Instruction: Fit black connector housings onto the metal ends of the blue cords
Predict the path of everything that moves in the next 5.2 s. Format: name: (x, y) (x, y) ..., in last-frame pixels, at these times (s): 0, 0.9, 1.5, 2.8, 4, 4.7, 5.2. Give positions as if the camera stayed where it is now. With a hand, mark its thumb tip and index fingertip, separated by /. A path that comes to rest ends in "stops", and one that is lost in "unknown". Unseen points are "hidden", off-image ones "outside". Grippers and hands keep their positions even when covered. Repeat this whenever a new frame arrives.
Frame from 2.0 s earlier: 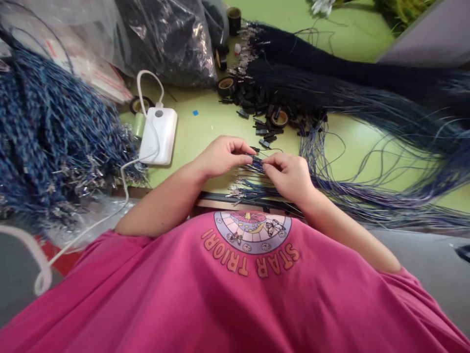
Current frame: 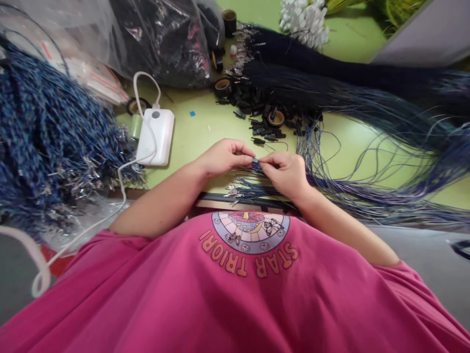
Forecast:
bunch of blue cords with metal ends: (245, 189) (246, 190) (241, 197) (269, 141) (278, 138) (267, 136) (270, 137)
black connector housing: (253, 159) (234, 136) (236, 135) (243, 148) (249, 151) (237, 157) (244, 151)
left hand: (255, 162)/(255, 159) (246, 140)/(239, 135) (242, 144)/(242, 137) (245, 154)/(248, 147) (250, 157)/(253, 150) (241, 167)/(245, 161) (245, 157)/(249, 151)
right hand: (262, 163)/(256, 167) (263, 191)/(261, 184) (255, 194)/(253, 193) (266, 155)/(270, 158) (270, 154)/(268, 155) (263, 151)/(262, 154) (264, 156)/(264, 155)

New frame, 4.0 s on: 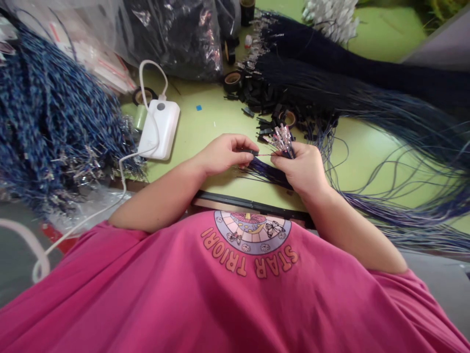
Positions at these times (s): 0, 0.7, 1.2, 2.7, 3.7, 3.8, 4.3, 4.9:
bunch of blue cords with metal ends: (285, 143) (274, 139) (276, 140) (308, 123) (283, 137) (282, 138) (286, 137) (286, 138)
black connector housing: (253, 153) (240, 158) (248, 153) hidden hidden hidden hidden hidden
handful of black connector housings: hidden hidden hidden hidden (239, 121) (238, 121) (220, 127) (247, 149)
left hand: (253, 160)/(257, 152) (244, 169)/(248, 163) (249, 159)/(253, 153) (262, 141)/(267, 138) (243, 128)/(241, 116) (240, 127)/(239, 119) (236, 112)/(235, 114) (260, 150)/(261, 141)
right hand: (276, 158)/(273, 159) (268, 154)/(267, 156) (269, 160)/(269, 159) (293, 138)/(295, 145) (275, 152)/(277, 150) (276, 155)/(278, 152) (280, 157)/(287, 156) (278, 160)/(288, 160)

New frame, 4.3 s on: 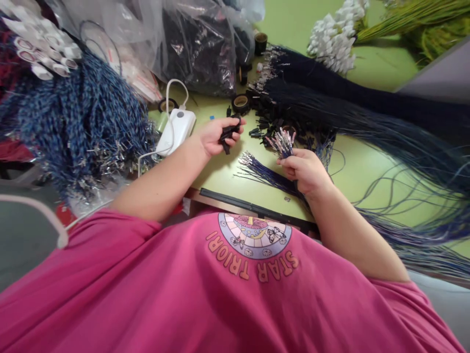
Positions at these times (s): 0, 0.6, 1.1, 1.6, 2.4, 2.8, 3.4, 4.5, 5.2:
bunch of blue cords with metal ends: (284, 146) (285, 147) (281, 147) (276, 150) (271, 154) (297, 141) (300, 141) (281, 154) (281, 145)
handful of black connector housings: (228, 134) (250, 154) (255, 154) (255, 156) (242, 172) (256, 153) (256, 156) (264, 135) (236, 145)
left hand: (243, 122)/(242, 124) (262, 156)/(263, 148) (264, 162)/(264, 154) (265, 166)/(264, 159) (252, 181)/(253, 178) (269, 161)/(271, 156) (269, 160)/(269, 155) (267, 147)/(272, 145) (250, 141)/(248, 134)
right hand: (279, 163)/(285, 162) (277, 165)/(286, 167) (274, 165)/(276, 167) (270, 166)/(272, 171) (267, 166)/(268, 170) (285, 156)/(284, 156) (286, 159)/(287, 160) (280, 158)/(279, 166) (275, 160)/(273, 160)

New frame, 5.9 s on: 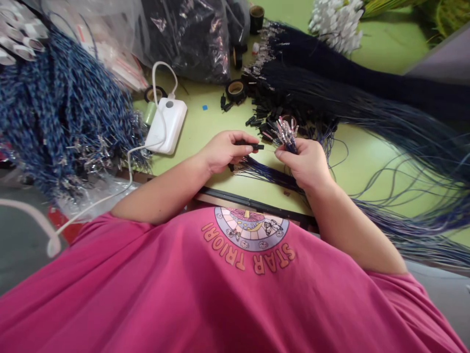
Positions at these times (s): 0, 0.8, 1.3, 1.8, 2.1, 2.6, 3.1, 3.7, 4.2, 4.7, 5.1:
bunch of blue cords with metal ends: (288, 136) (277, 141) (271, 145) (260, 158) (275, 139) (293, 133) (284, 139) (289, 136) (282, 139) (285, 143) (283, 144)
handful of black connector housings: (245, 147) (245, 150) (247, 150) (234, 171) (235, 159) (247, 146) (248, 147) (256, 125) (230, 148) (245, 150) (243, 151)
left hand: (254, 152)/(257, 144) (254, 158)/(257, 151) (260, 159)/(259, 152) (242, 177)/(244, 175) (248, 169)/(248, 164) (256, 151)/(257, 144) (257, 154)/(259, 149) (260, 131)/(263, 130) (246, 134)/(246, 136) (257, 161)/(259, 150) (254, 158)/(256, 151)
right hand: (277, 152)/(276, 155) (271, 155)/(273, 161) (268, 158)/(272, 164) (260, 164)/(266, 169) (270, 159)/(270, 159) (279, 150)/(281, 153) (276, 156)/(275, 158) (284, 147)/(286, 153) (275, 154)/(278, 157) (274, 157)/(274, 157) (273, 158)/(273, 159)

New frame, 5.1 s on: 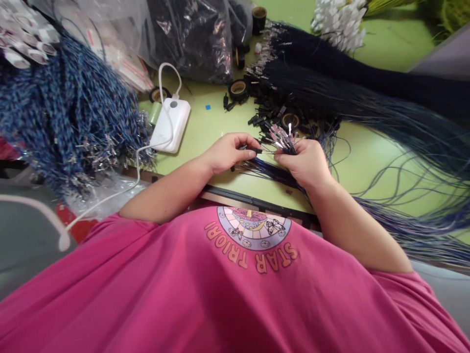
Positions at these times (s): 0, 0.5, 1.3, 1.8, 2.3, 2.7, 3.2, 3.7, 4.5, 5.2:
bunch of blue cords with metal ends: (286, 142) (277, 138) (275, 142) (291, 136) (295, 134) (293, 135) (281, 141) (266, 150) (284, 142) (284, 143)
handful of black connector housings: (246, 149) (242, 163) (239, 160) (247, 150) (247, 149) (247, 149) (252, 147) (261, 128) (240, 157) (243, 155)
left hand: (256, 156)/(259, 150) (251, 171)/(252, 167) (248, 168)/(252, 165) (257, 156)/(259, 150) (257, 154)/(259, 148) (258, 155)/(260, 148) (261, 154)/(264, 148) (262, 135)/(268, 130) (256, 154)/(258, 143) (253, 152)/(249, 146)
right hand: (276, 156)/(276, 157) (270, 153)/(268, 155) (270, 158)/(272, 159) (280, 149)/(284, 153) (282, 151)/(289, 156) (282, 152)/(291, 157) (273, 153)/(282, 160) (266, 160)/(269, 168) (272, 160)/(273, 155) (273, 161)/(276, 159)

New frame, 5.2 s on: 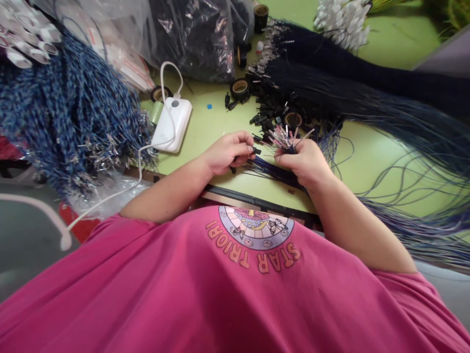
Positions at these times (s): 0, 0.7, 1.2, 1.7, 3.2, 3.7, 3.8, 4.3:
bunch of blue cords with metal ends: (286, 142) (284, 143) (267, 147) (285, 137) (281, 142) (281, 140) (284, 141) (287, 137)
handful of black connector housings: (245, 155) (251, 155) (242, 173) (249, 152) hidden hidden hidden hidden
left hand: (255, 151)/(252, 145) (259, 155)/(260, 151) (246, 177)/(248, 176) (255, 157)/(257, 152) (263, 136)/(267, 130) (244, 127)/(242, 130) (251, 131)/(249, 137) (256, 147)/(257, 136)
right hand: (275, 160)/(279, 158) (273, 157)/(270, 154) (265, 159)/(268, 161) (275, 153)/(276, 153) (278, 152)/(277, 155) (274, 154)/(275, 154) (273, 153)/(272, 151) (278, 150)/(282, 153)

